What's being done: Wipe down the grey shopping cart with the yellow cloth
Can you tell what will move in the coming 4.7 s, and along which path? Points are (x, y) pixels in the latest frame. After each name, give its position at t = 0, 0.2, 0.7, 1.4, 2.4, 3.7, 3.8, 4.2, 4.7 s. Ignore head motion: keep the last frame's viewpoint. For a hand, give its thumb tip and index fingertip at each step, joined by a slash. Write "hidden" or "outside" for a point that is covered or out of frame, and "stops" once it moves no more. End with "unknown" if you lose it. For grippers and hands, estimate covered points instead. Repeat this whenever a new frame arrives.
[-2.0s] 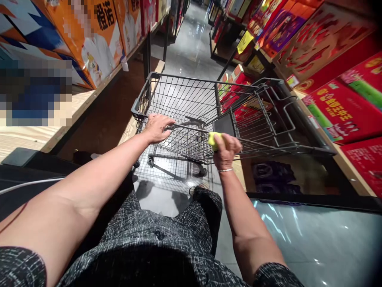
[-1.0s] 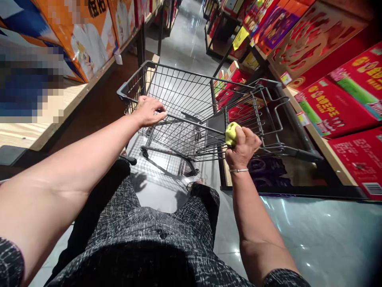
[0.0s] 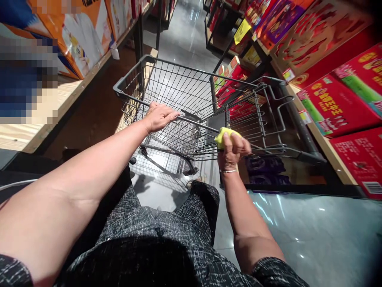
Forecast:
yellow cloth: (224, 137) (187, 151) (246, 145) (213, 153) (272, 155) (196, 121) (207, 127) (268, 143) (210, 149)
left hand: (178, 112)/(180, 118) (178, 117)/(181, 116) (175, 123)/(178, 117) (176, 121)/(176, 117) (176, 121)/(176, 116) (192, 134)/(200, 109) (189, 134)/(201, 111) (209, 139)/(221, 124) (213, 141)/(227, 134)
right hand: (223, 143)/(222, 135) (191, 157)/(186, 153) (244, 150)/(244, 142) (217, 159)/(212, 153) (265, 161)/(275, 150) (200, 132)/(198, 115) (213, 138)/(210, 121) (262, 153)/(272, 137) (213, 155)/(207, 149)

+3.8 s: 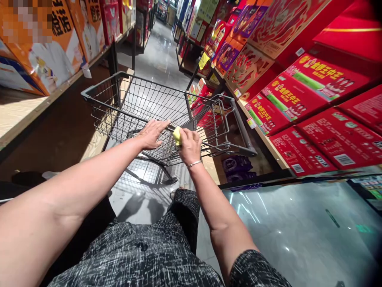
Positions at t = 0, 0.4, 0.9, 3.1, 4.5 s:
grey wire shopping cart: (165, 120) (167, 121) (169, 121) (146, 111) (152, 112)
yellow cloth: (177, 135) (224, 143) (184, 154) hidden (135, 133)
left hand: (163, 141)/(171, 122) (180, 145)/(189, 131) (184, 146)/(195, 139) (161, 132)/(167, 125) (132, 113)/(136, 98)
right hand: (183, 143)/(179, 130) (221, 151)/(226, 138) (187, 160)/(181, 154) unknown

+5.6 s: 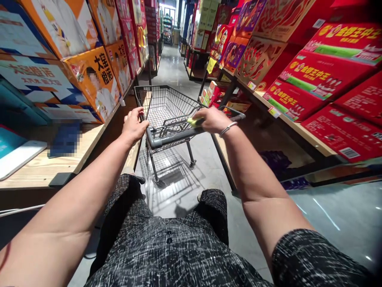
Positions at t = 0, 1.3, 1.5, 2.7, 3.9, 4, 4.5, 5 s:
grey wire shopping cart: (173, 118) (172, 112) (168, 111) (165, 117) (183, 119) (183, 119) (185, 118) (187, 118)
yellow cloth: (195, 121) (224, 115) (200, 116) (199, 123) (203, 130) (205, 129) (188, 130) (194, 125)
left hand: (146, 123)/(145, 109) (161, 136)/(152, 128) (155, 133)/(149, 127) (164, 129)/(164, 115) (194, 144)/(194, 140) (189, 143)/(191, 139) (179, 138)/(179, 130) (169, 132)/(166, 123)
right hand: (198, 125)/(192, 120) (226, 123)/(225, 111) (206, 121)/(200, 115) (204, 132)/(202, 124) (210, 135)/(202, 130) (210, 135)/(203, 128) (196, 137)/(187, 129) (199, 130)/(196, 126)

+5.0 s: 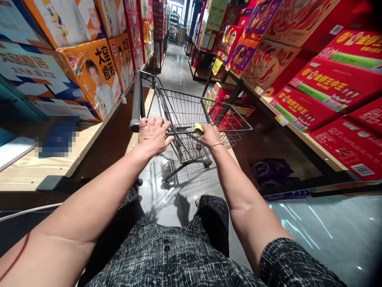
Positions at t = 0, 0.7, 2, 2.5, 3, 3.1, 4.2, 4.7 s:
grey wire shopping cart: (192, 121) (184, 122) (186, 122) (192, 116) (193, 124) (193, 124) (178, 121) (182, 124)
yellow cloth: (199, 128) (202, 127) (196, 130) (191, 135) (191, 137) (191, 136) (159, 102) (172, 126)
left hand: (172, 136)/(169, 126) (156, 110)/(148, 105) unknown
right hand: (203, 134)/(200, 130) (206, 133)/(204, 129) (197, 134)/(194, 130) (196, 137)/(193, 136) (197, 143)/(194, 137) (197, 143)/(194, 137) (162, 104)/(158, 101) (175, 126)/(172, 125)

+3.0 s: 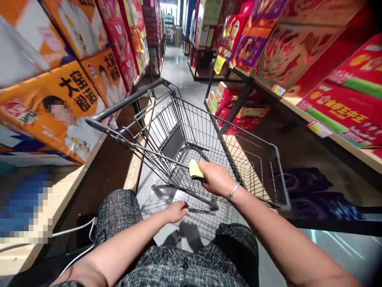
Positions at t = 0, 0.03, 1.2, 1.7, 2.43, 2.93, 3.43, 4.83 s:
grey wire shopping cart: (197, 151) (197, 152) (178, 149) (183, 151) (184, 150) (184, 150) (184, 149) (188, 148)
yellow cloth: (196, 170) (196, 169) (152, 124) (172, 145) (182, 146) (190, 129) (199, 107) (160, 142)
left hand: (185, 206)/(186, 203) (185, 206)/(186, 203) (138, 132)/(108, 111) (156, 131)/(130, 118) (158, 136)/(141, 121) unknown
right hand: (205, 178)/(200, 170) (204, 179)/(200, 170) (156, 126)/(152, 123) (176, 144)/(172, 144) (188, 145)/(183, 144) (194, 134)/(190, 126) (201, 106)/(199, 105) (160, 147)/(159, 137)

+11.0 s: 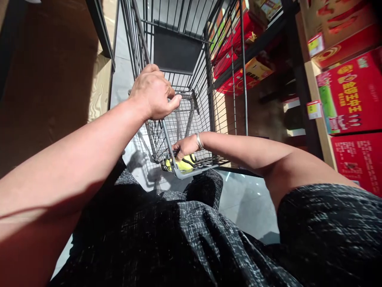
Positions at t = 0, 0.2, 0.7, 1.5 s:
grey wire shopping cart: (182, 88) (184, 87) (184, 89) (194, 77)
yellow cloth: (182, 163) (201, 159) (210, 155) (213, 138)
left hand: (182, 98)/(181, 100) (183, 97)/(178, 100) (182, 99)/(177, 102) (199, 97)/(181, 103)
right hand: (178, 162)/(170, 160) (204, 159)/(196, 157) (213, 157)/(209, 154) (216, 153)/(216, 133)

